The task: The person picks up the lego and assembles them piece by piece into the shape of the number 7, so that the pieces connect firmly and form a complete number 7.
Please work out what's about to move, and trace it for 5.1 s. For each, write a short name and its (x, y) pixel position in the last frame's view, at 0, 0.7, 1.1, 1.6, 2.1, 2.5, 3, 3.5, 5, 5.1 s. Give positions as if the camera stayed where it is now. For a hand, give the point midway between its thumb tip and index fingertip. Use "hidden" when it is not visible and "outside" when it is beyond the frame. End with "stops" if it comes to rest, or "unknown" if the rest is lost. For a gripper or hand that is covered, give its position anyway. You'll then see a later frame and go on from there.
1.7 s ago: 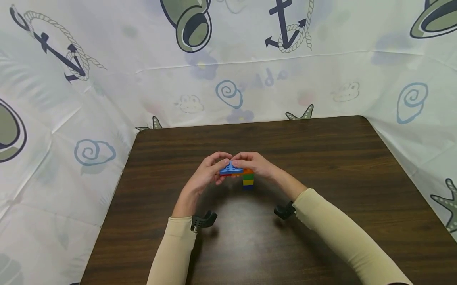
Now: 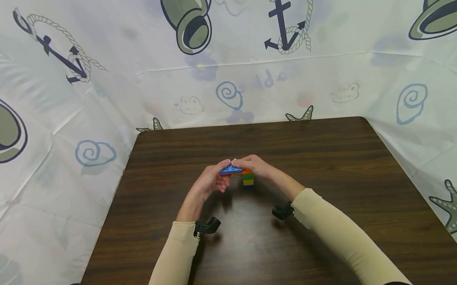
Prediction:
small pale blue lego brick: (234, 160) (234, 160) (234, 160) (237, 161) (245, 162) (251, 164) (250, 161) (249, 153) (243, 166) (242, 166)
left hand: (224, 170) (231, 171) (235, 170) (232, 171) stops
right hand: (228, 166) (229, 162) (235, 156) (235, 165) (234, 168) (240, 166) (241, 158) (243, 155) (235, 168) (235, 168)

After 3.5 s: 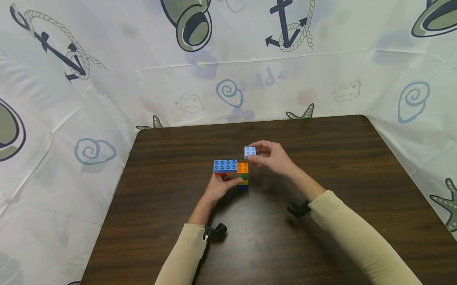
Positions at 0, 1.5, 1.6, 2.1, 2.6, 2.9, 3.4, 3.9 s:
multicolored lego assembly: (238, 173) (238, 173) (238, 174) (238, 174) (238, 174) (238, 174) (239, 174) (248, 168)
small pale blue lego brick: (250, 152) (243, 165) (243, 165) (243, 165) (244, 166) (243, 165) (244, 165) (253, 158)
left hand: (233, 172) (234, 173) (234, 172) (235, 165) (237, 163) (238, 163) (231, 165) (223, 160)
right hand: (244, 154) (236, 167) (236, 167) (236, 167) (235, 167) (236, 167) (237, 166) (244, 159)

